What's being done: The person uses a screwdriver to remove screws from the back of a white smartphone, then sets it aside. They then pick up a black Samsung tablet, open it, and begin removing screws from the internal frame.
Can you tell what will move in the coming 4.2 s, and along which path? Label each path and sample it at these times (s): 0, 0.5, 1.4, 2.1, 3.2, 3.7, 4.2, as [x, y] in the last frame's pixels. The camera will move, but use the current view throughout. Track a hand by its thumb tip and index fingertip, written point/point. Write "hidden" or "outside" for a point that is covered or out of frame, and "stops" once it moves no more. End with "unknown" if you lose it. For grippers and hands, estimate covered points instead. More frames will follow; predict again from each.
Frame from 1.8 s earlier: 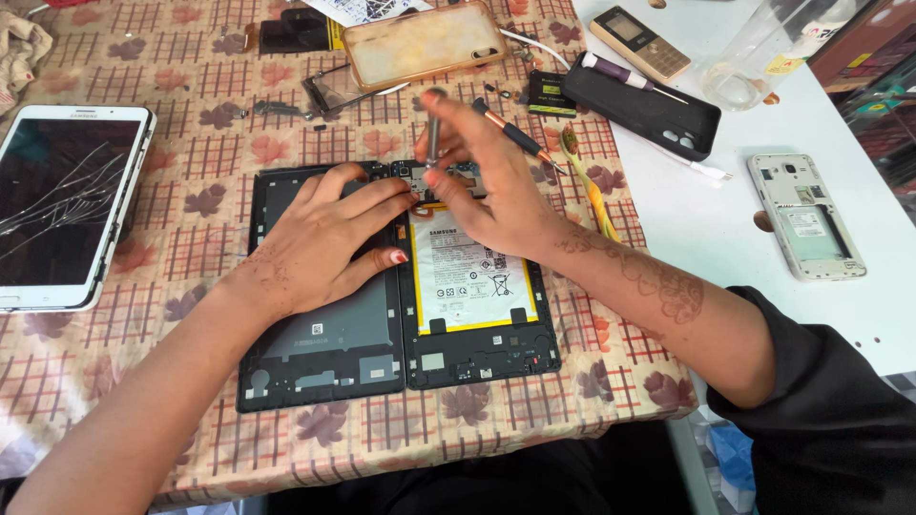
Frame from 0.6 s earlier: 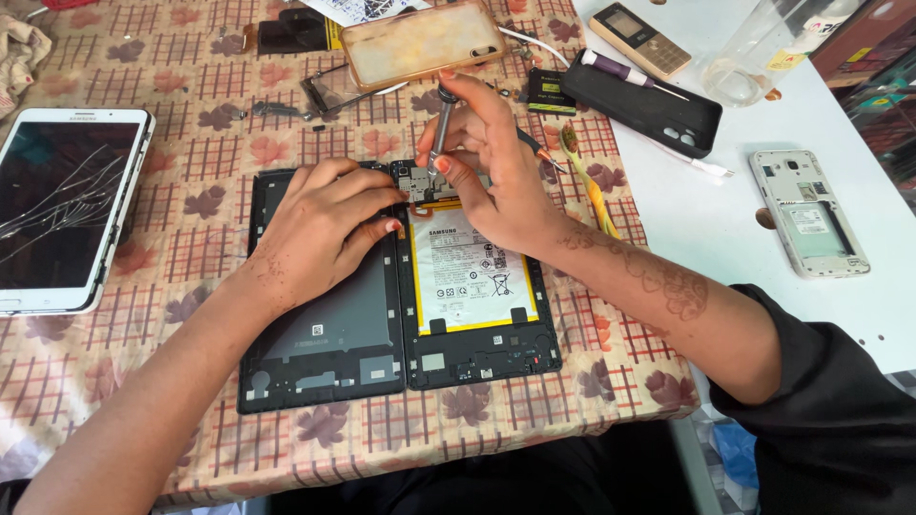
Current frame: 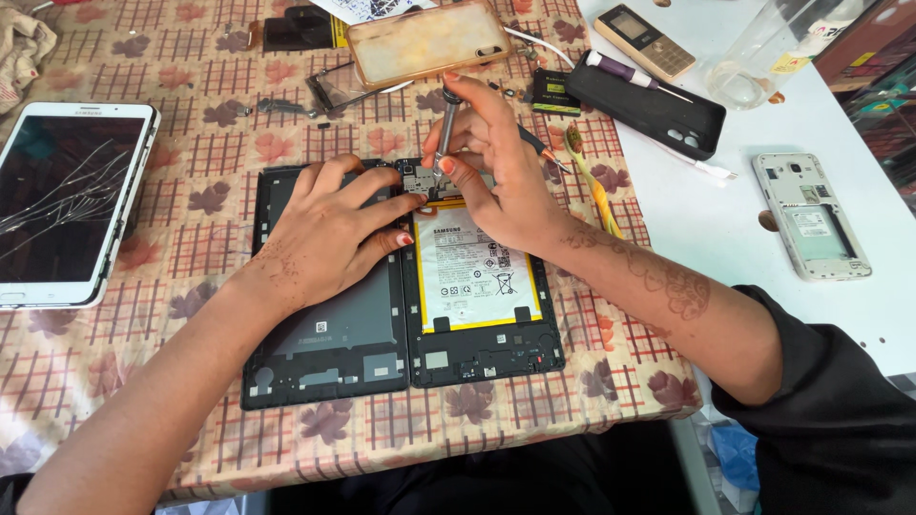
silver precision screwdriver: [445, 133] [440, 140] [451, 136] [433, 139] [454, 105] stops
left hand: [407, 241]/[417, 204] [402, 243]/[415, 204] [400, 241]/[416, 205] [402, 234]/[398, 218] [359, 223]/[350, 213] [364, 225]/[352, 215] [365, 215]/[351, 212]
right hand: [440, 161]/[451, 86] [437, 168]/[439, 86] [447, 162]/[462, 98] [428, 177]/[455, 85] [447, 130]/[463, 56] stops

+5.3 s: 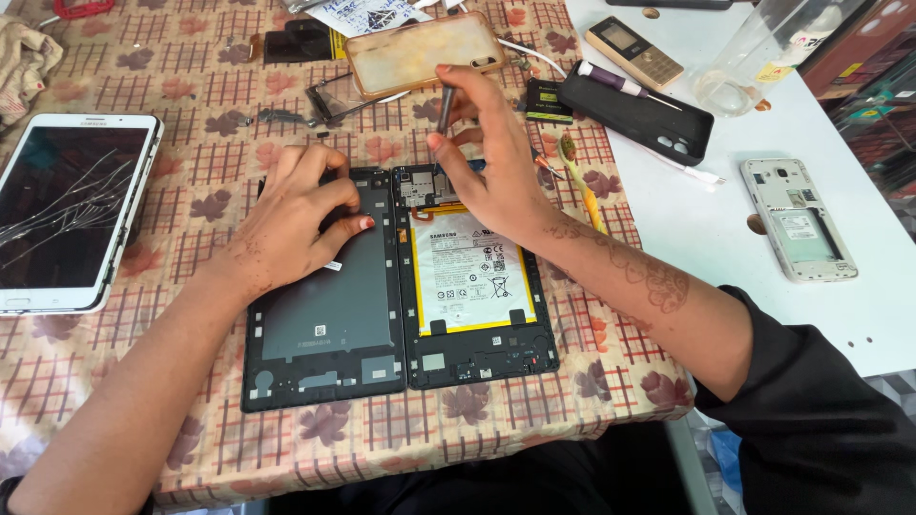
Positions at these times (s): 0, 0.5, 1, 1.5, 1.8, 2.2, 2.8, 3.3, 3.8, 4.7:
silver precision screwdriver: [444, 114] [432, 124] [446, 96] [452, 93] [443, 101] [445, 106] [443, 109] [446, 110] [456, 106] [460, 100]
left hand: [365, 229]/[350, 211] [366, 232]/[348, 205] [363, 235]/[347, 210] [363, 235]/[349, 210] [365, 244]/[349, 210] [369, 249]/[349, 212] [370, 249]/[349, 212] [370, 249]/[349, 210] [371, 250]/[352, 210] [363, 237]/[352, 212]
right hand: [436, 137]/[447, 71] [430, 146]/[432, 83] [439, 124]/[448, 42] [440, 134]/[466, 39] [437, 142]/[454, 65] [428, 147]/[445, 63] [434, 136]/[451, 61] [444, 133]/[451, 54] [461, 134]/[471, 53] [463, 133]/[477, 48]

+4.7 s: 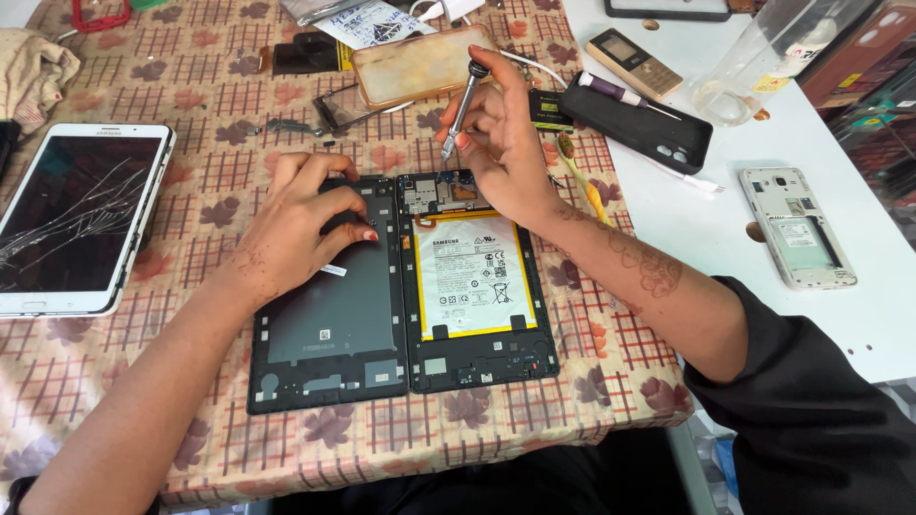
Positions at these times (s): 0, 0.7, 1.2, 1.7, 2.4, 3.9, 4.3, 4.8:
silver precision screwdriver: [462, 109] [463, 109] [463, 110] [451, 118] [453, 116] [460, 115] [458, 102] [430, 127]
left hand: [368, 241]/[357, 217] [368, 237]/[357, 217] [368, 239]/[358, 217] [374, 240]/[374, 197] [425, 258]/[426, 192] [421, 253]/[426, 189] [397, 215]/[386, 191] [389, 228]/[378, 220]
right hand: [465, 140]/[479, 59] [462, 140]/[481, 60] [461, 138]/[478, 61] [444, 144]/[456, 72] [441, 137]/[458, 67] [455, 138]/[467, 75] [447, 130]/[481, 52] [415, 160]/[452, 79]

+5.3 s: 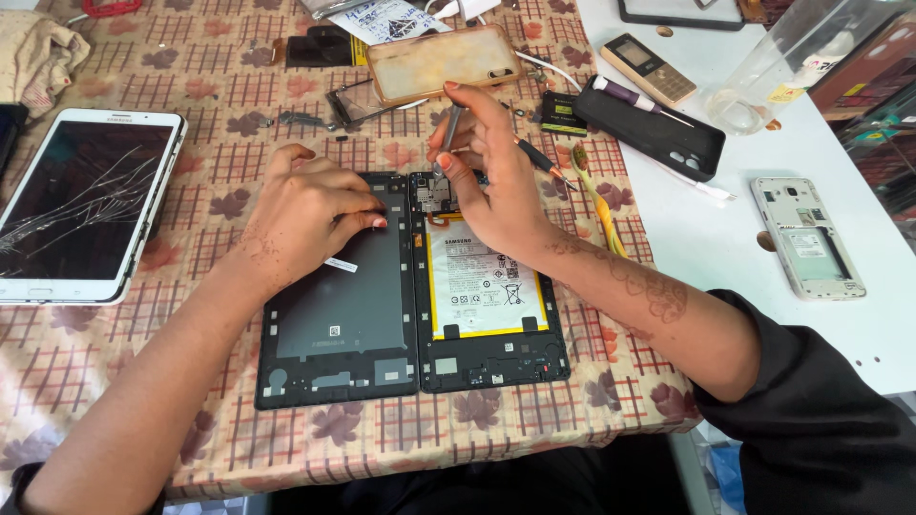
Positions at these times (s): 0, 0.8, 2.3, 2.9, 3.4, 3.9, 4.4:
silver precision screwdriver: [449, 134] [453, 129] [438, 129] [436, 130] [431, 137] [436, 136] [441, 141]
left hand: [375, 224]/[372, 214] [361, 210]/[358, 207] [382, 211]/[378, 213] [380, 222]/[378, 217] [389, 226]/[381, 216] [385, 220]/[380, 214] [392, 226]/[384, 215]
right hand: [441, 158]/[453, 89] [440, 154]/[459, 81] [430, 160]/[446, 85] [430, 164]/[441, 86] [417, 173]/[430, 92] [448, 163]/[435, 82] [447, 169]/[436, 84]

